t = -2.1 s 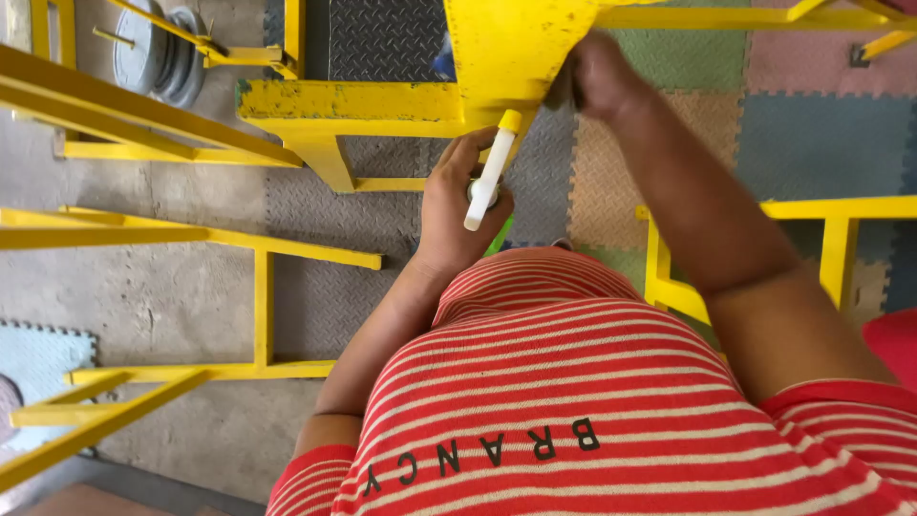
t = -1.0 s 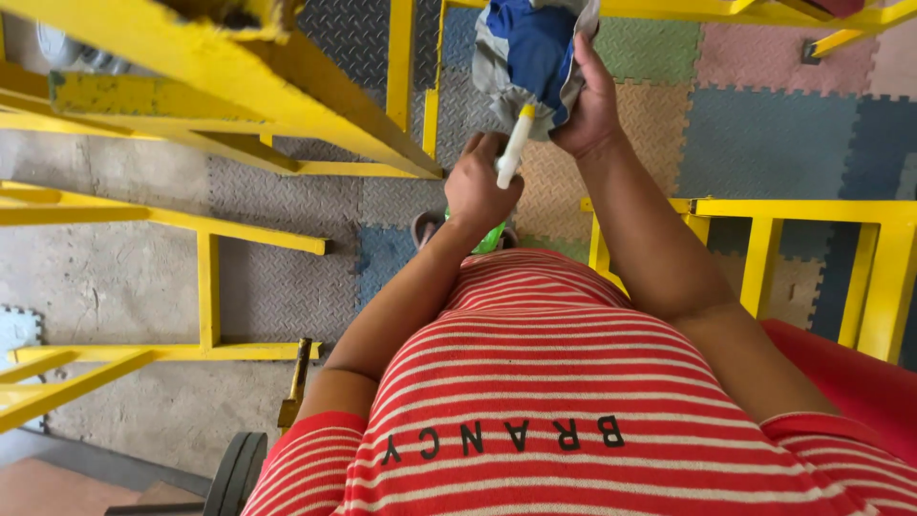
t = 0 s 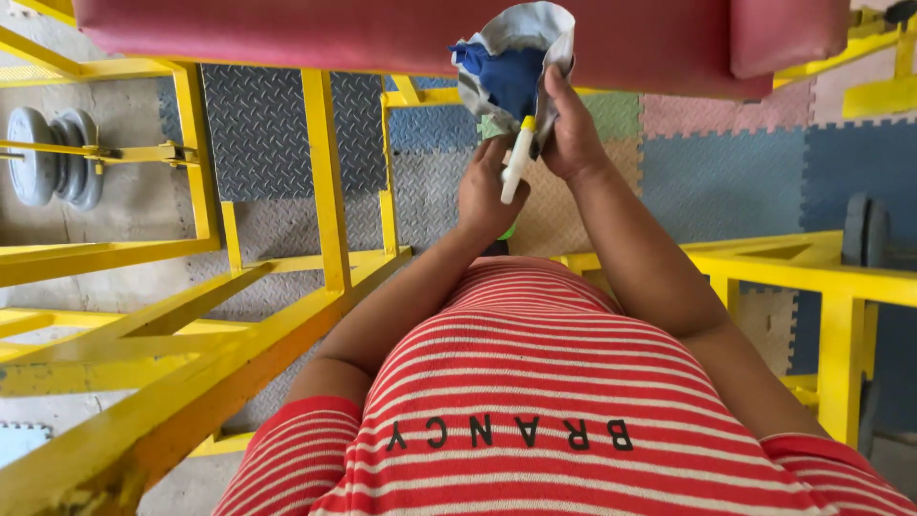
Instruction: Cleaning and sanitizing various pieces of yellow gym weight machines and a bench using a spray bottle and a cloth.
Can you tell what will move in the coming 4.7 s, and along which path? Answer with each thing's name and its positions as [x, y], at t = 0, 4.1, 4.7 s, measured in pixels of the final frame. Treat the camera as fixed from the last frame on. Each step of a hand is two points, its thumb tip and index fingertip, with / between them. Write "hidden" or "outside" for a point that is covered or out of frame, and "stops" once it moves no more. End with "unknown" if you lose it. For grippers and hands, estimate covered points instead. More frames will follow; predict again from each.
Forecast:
green spray bottle with white and yellow nozzle: [509, 189] outside outside
blue and grey cloth: [513, 72] hidden outside
left hand: [520, 183]/[514, 134] outside outside

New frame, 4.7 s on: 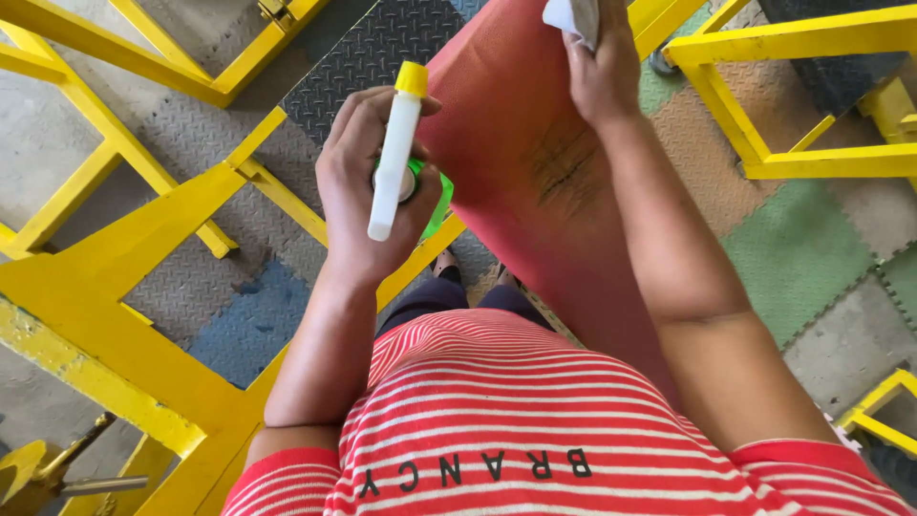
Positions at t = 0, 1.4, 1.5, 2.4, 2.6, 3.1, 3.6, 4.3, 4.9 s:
green spray bottle with white and yellow nozzle: [403, 181] [552, 350] [555, 355] [586, 367] [579, 366] [543, 319] [550, 334] [562, 352] [567, 376]
blue and grey cloth: [573, 17] [605, 159] [636, 136] [652, 186] [580, 276] [640, 163] [587, 306] [647, 325] [668, 313]
left hand: [423, 167]/[425, 107] [559, 337]/[562, 307] [563, 341]/[565, 313] [595, 366]/[616, 342] [583, 374]/[619, 353] [550, 329]/[583, 311] [557, 347]/[585, 332] [579, 350]/[583, 338] [575, 376]/[584, 357]
right hand: [566, 37]/outside [599, 183]/[611, 148] [622, 137]/[624, 121] [632, 213]/[664, 189] [560, 307]/[570, 278] [628, 183]/[652, 156] [571, 321]/[581, 296] [636, 342]/[630, 327] [646, 332]/[665, 314]

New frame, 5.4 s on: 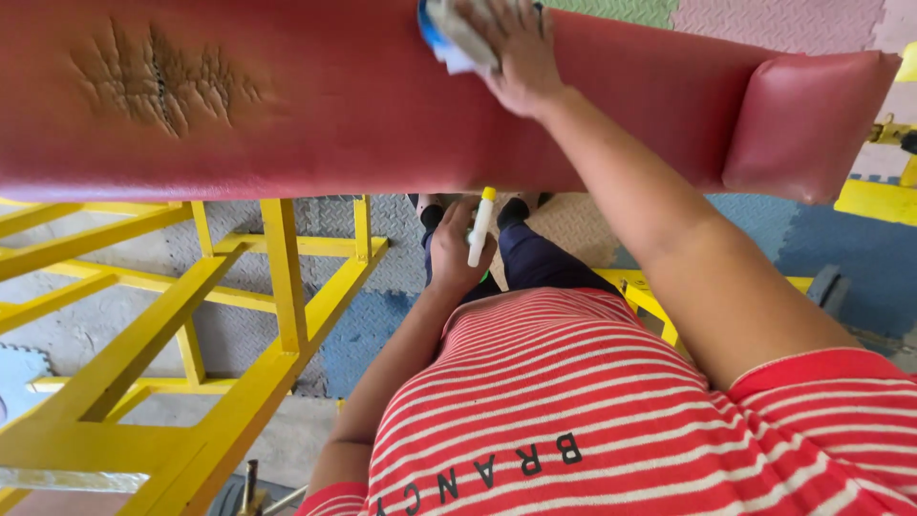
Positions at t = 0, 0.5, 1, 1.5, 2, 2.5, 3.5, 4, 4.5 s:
green spray bottle with white and yellow nozzle: [477, 241] [447, 262] [398, 237] [453, 203] [523, 138] [577, 125] [664, 115] [685, 113] [728, 89]
blue and grey cloth: [461, 32] [448, 178] [389, 67] [565, 65] [566, 172] [589, 20] [641, 50] [680, 86] [694, 129]
left hand: [485, 236]/[479, 200] [459, 255]/[458, 226] [413, 226]/[408, 191] [468, 200]/[475, 158] [543, 132]/[552, 83] [589, 108]/[601, 61] [674, 102]/[693, 67] [697, 102]/[723, 61] [745, 102]/[767, 47]
right hand: [476, 76]/[458, 27] [461, 211]/[432, 190] [406, 114]/[372, 61] [537, 100]/[559, 55] [541, 191]/[559, 159] [585, 45]/outside [622, 87]/[635, 39] [660, 114]/[680, 74] [664, 149]/[689, 117]

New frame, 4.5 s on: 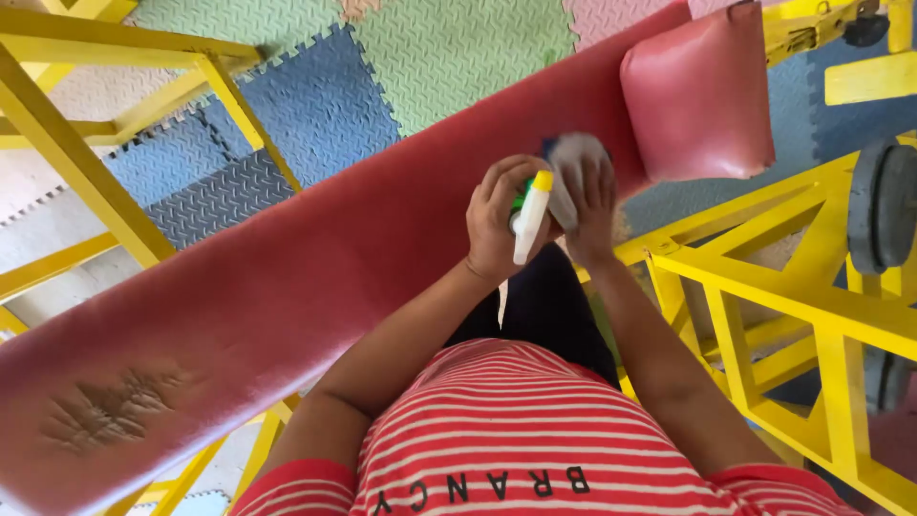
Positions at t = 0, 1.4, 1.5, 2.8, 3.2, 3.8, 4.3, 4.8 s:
green spray bottle with white and yellow nozzle: [526, 215] [645, 134] [658, 139] [704, 150] [705, 145] [688, 158] [598, 224] [491, 293]
blue and grey cloth: [576, 172] [626, 51] [680, 103] [715, 61] [735, 21] [678, 46] [545, 62] [359, 187]
left hand: [554, 210]/[536, 169] [649, 122]/[642, 91] [663, 129]/[647, 99] [711, 130]/[704, 103] [708, 126]/[708, 96] [697, 143]/[696, 111] [626, 209]/[618, 183] [515, 274]/[509, 251]
right hand: [558, 202]/[565, 164] [631, 90]/[616, 58] [652, 151]/[635, 117] [712, 106]/[729, 45] [733, 62]/[754, 5] [664, 64]/[670, 7] [534, 91]/[530, 54] [387, 200]/[345, 189]

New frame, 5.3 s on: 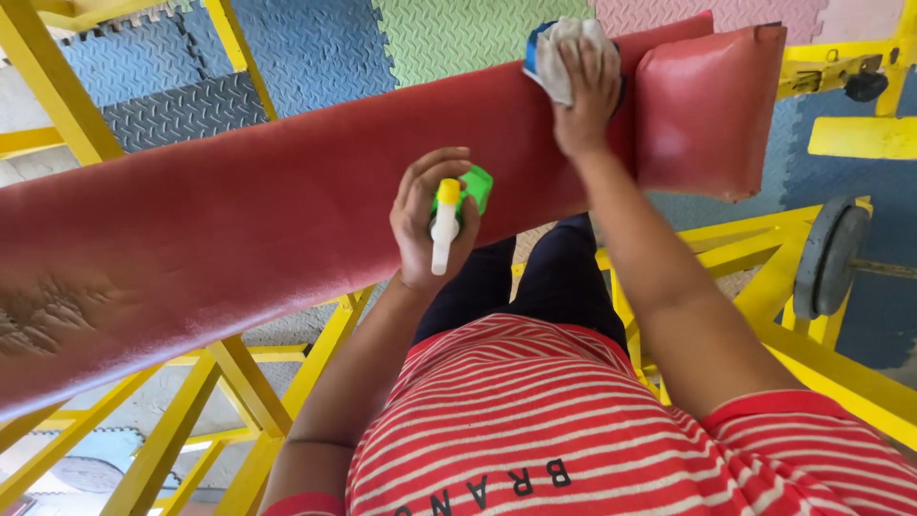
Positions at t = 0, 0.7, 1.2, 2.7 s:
green spray bottle with white and yellow nozzle: [453, 215] [481, 264] [418, 355] [234, 422]
blue and grey cloth: [567, 57] [595, 183] [503, 206] [213, 319]
left hand: [468, 191]/[462, 167] [495, 241]/[491, 219] [421, 330]/[402, 320] [234, 406]/[201, 406]
right hand: [548, 93]/[546, 53] [564, 208]/[601, 179] [467, 215]/[509, 197] [238, 332]/[213, 340]

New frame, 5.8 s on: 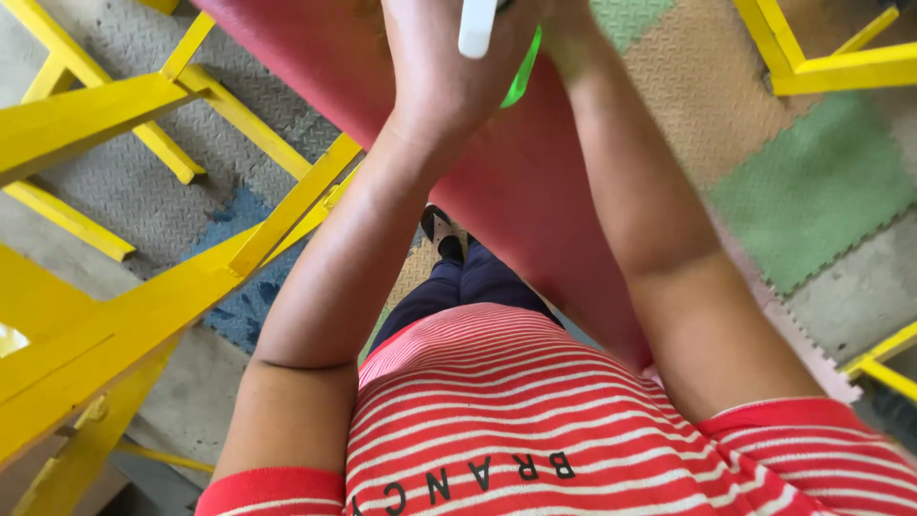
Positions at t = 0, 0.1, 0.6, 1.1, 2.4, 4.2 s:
green spray bottle with white and yellow nozzle: [502, 36] [548, 58] [689, 163] [738, 215] [656, 274] [375, 227]
blue and grey cloth: hidden hidden [666, 194] [671, 221] [624, 228] hidden
left hand: [504, 20]/[495, 7] [562, 38]/[557, 25] [693, 170]/[750, 117] [737, 219]/[799, 184] [665, 272]/[693, 243] [386, 226]/[353, 183]

